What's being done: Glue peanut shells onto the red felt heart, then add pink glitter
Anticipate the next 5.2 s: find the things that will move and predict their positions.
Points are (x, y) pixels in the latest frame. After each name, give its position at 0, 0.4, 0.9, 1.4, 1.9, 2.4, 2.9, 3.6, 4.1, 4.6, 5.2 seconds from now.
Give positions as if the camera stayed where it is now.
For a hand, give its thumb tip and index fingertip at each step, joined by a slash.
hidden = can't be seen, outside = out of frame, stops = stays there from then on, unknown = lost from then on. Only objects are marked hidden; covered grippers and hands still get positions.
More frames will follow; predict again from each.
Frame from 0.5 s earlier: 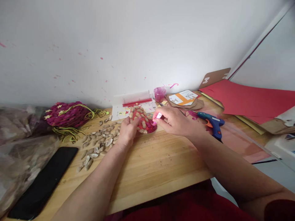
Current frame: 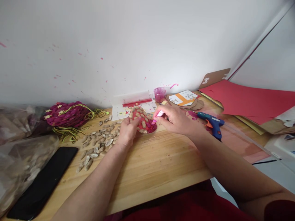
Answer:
red heart covered with peanut shells: (143, 120) (143, 121) (143, 121) (144, 120) (143, 120) (143, 120) (143, 121) (142, 121) (142, 120) (144, 119) (142, 110)
pink and white glitter pen: (158, 117) (158, 114) (158, 115) (158, 115) (157, 117) (158, 117) (158, 118) (156, 117) (156, 117) (160, 112) (163, 104)
right hand: (157, 116)/(157, 118) (157, 115)/(157, 115) (157, 115)/(157, 115) (157, 115)/(157, 117) (156, 118)/(156, 119) (157, 119)/(156, 121) (157, 118)/(156, 119) (155, 118)/(154, 120) (156, 117)/(155, 119) (157, 112)/(157, 113) (162, 103)/(161, 104)

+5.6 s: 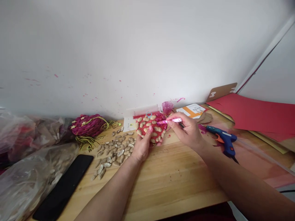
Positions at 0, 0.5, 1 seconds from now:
red heart covered with peanut shells: (152, 127) (151, 126) (144, 123)
pink and white glitter pen: (169, 121) (169, 120) (178, 109)
left hand: (153, 126)/(153, 125) (155, 126)/(154, 126) (146, 125)/(146, 120)
right hand: (169, 121)/(168, 121) (170, 120)/(169, 120) (181, 107)/(179, 107)

